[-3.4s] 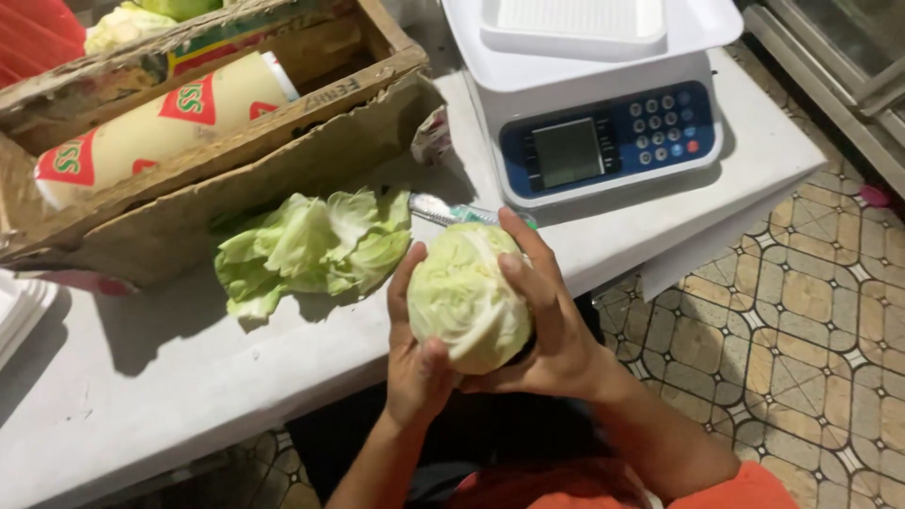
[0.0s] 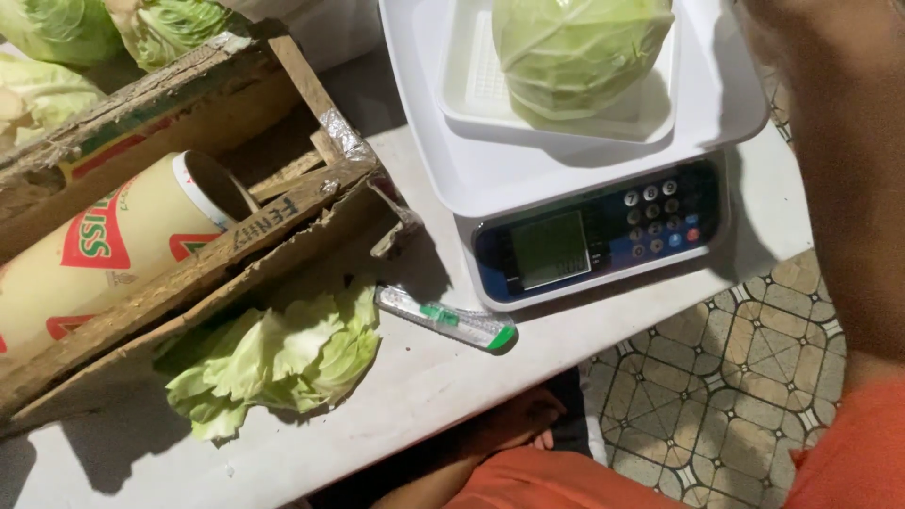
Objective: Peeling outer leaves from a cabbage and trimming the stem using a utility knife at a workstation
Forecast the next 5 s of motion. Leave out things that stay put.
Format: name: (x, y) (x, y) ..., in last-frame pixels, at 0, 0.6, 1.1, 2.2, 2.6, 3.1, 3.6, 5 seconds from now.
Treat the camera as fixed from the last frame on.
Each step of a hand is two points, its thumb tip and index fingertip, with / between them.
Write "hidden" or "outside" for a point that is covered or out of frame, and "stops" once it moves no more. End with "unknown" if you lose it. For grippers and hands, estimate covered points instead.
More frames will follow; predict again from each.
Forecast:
pale green cabbage head: (581, 40) (578, 25) outside (397, 285) (415, 291) (434, 277) (338, 312) (393, 318)
clear and green utility knife: (445, 318) (445, 318) (445, 318) (445, 318) (445, 318) (445, 318) (445, 318) (376, 431)
left hand: (556, 407)/(563, 414) (543, 419)/(553, 407) outside/(490, 501) (343, 461)/(246, 368) (351, 437)/(278, 364) (382, 446)/(257, 377) (204, 474)/(250, 367) (237, 508)/(245, 349)

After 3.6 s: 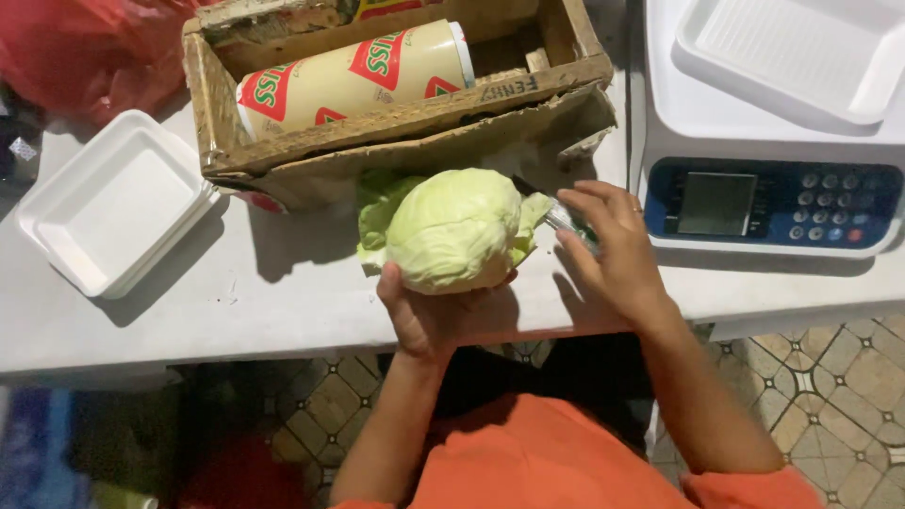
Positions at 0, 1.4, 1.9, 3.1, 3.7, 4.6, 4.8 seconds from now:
pale green cabbage head: (455, 230) (509, 246) (517, 264) (524, 289) (498, 284) (495, 284) (487, 282)
clear and green utility knife: (568, 223) (551, 273) (614, 261) (571, 237) stops
loose cabbage leaf: hidden hidden hidden (521, 199) (473, 197) (468, 202) (459, 201)
left hand: (387, 270)/(427, 214) (453, 275)/(449, 186) (474, 290)/(469, 192) (479, 333)/(478, 213) (462, 341)/(462, 203) (472, 344)/(441, 210) (466, 342)/(429, 211)
right hand: (558, 242)/(560, 198) (557, 293)/(538, 234) (605, 235)/(574, 189) (571, 167)/(565, 165) (546, 247)/(543, 203) (545, 243)/(541, 225) (541, 236)/(548, 235)

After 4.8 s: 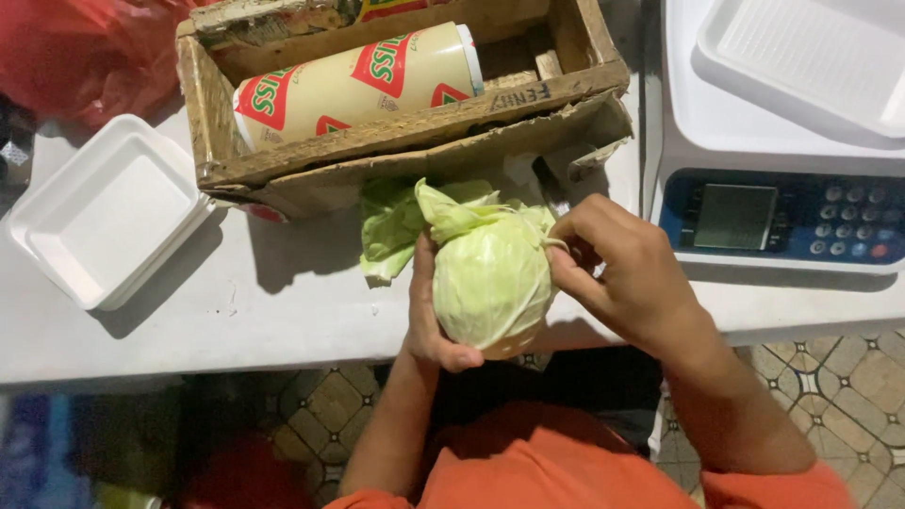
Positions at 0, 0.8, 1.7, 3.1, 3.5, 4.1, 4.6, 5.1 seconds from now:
pale green cabbage head: (492, 286) (495, 300) (499, 301) (527, 262) (525, 276) (519, 284) (446, 249) (454, 234)
loose cabbage leaf: (467, 212) (483, 209) (489, 213) (551, 182) (559, 209) (554, 188) (532, 178) (518, 183)
left hand: (473, 358)/(435, 220) (455, 371)/(455, 211) (460, 368)/(470, 216) (521, 313)/(463, 209) (513, 342)/(472, 214) (494, 355)/(462, 219) (433, 268)/(450, 198) (408, 276)/(424, 215)
right hand: (552, 249)/(559, 248) (538, 264)/(524, 229) (547, 262)/(530, 247) (591, 183)/(570, 187) (561, 231)/(550, 224) (565, 185)/(571, 220) (555, 175)/(558, 229) (508, 282)/(516, 175)

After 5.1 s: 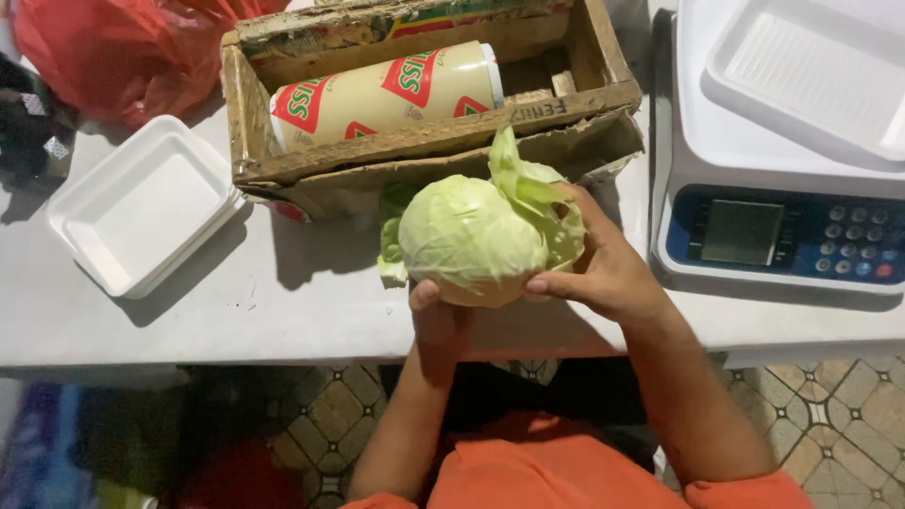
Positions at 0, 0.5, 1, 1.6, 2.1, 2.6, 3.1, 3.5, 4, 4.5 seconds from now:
pale green cabbage head: (471, 240) (481, 243) (498, 257) (497, 246) (500, 258) (499, 261) (505, 274) (466, 248) (461, 218) (517, 245)
loose cabbage leaf: (537, 191) (566, 197) (580, 208) (575, 198) (553, 195) (545, 192) (600, 190) (522, 195) (509, 256) (509, 256)
left hand: (425, 278)/(442, 221) (426, 272)/(451, 216) (438, 284)/(457, 210) (505, 297)/(443, 203) (518, 323)/(433, 209) (526, 327)/(431, 218) (493, 328)/(454, 217) (422, 272)/(472, 219) (421, 267)/(422, 224) (512, 287)/(446, 197)
right hand: (524, 285)/(535, 183) (552, 246)/(566, 200) (583, 246)/(601, 202) (554, 248)/(572, 191) (560, 255)/(560, 197) (548, 218)/(565, 211) (567, 197)/(581, 195) (535, 230)/(540, 181) (554, 230)/(553, 199) (597, 221)/(542, 174)

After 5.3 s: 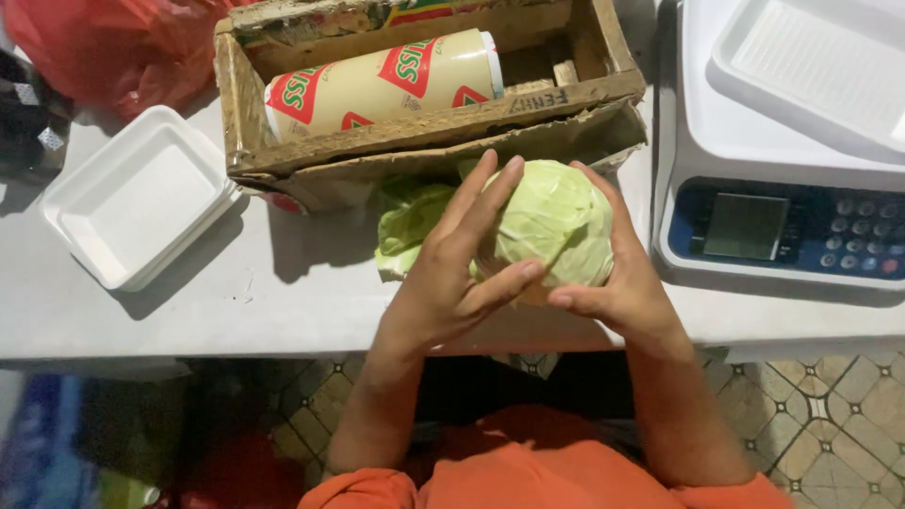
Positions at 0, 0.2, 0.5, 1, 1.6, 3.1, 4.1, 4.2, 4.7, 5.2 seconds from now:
pale green cabbage head: (549, 226) (555, 222) (568, 218) (572, 230) (563, 255) (536, 153) (551, 156) (552, 153) (569, 132) (568, 137)
loose cabbage leaf: hidden hidden hidden (535, 218) (494, 178) (495, 75) (480, 76) (502, 68) (534, 40) (522, 62)
left hand: (534, 264)/(515, 165) (563, 271)/(532, 197) (576, 254)/(562, 236) (503, 218)/(502, 212) (463, 143)/(465, 127) (499, 108)/(501, 117) (466, 87)/(459, 93) (460, 89)/(472, 68) (560, 186)/(545, 136) (552, 191)/(515, 159)
right hand: (552, 295)/(573, 167) (562, 285)/(592, 167) (551, 272)/(621, 168) (552, 299)/(637, 170) (554, 334)/(620, 195) (565, 201)/(543, 75) (586, 189)/(565, 92) (590, 181)/(569, 89) (601, 145)/(581, 76) (598, 149)/(578, 87)

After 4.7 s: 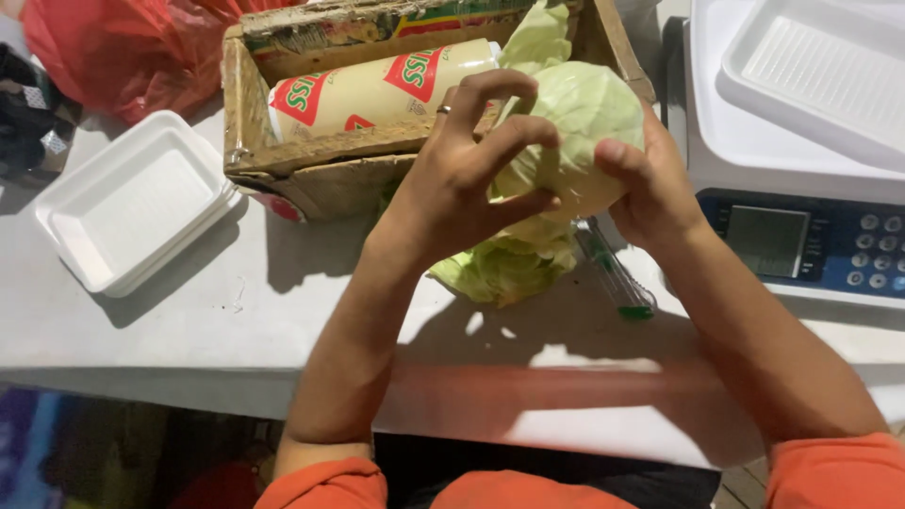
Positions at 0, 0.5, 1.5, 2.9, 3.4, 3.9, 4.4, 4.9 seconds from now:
pale green cabbage head: (571, 139) (570, 144) (579, 144) (572, 140) (586, 146) (659, 108) (613, 99) (580, 129)
loose cabbage leaf: (534, 42) (519, 56) (528, 86) (512, 84) (528, 121) (521, 122) (551, 242) (551, 242)
left hand: (562, 192)/(546, 136) (554, 196)/(514, 160) (506, 177)/(484, 178) (504, 104)/(514, 101) (517, 116)/(512, 90) (506, 122)/(501, 139) (562, 218)/(537, 166) (581, 210)/(539, 61)
right hand: (605, 147)/(582, 85) (601, 151)/(579, 97) (636, 138)/(557, 98) (630, 172)/(632, 72) (582, 209)/(633, 79) (765, 119)/(615, 56) (645, 138)/(645, 50) (669, 135)/(633, 61)

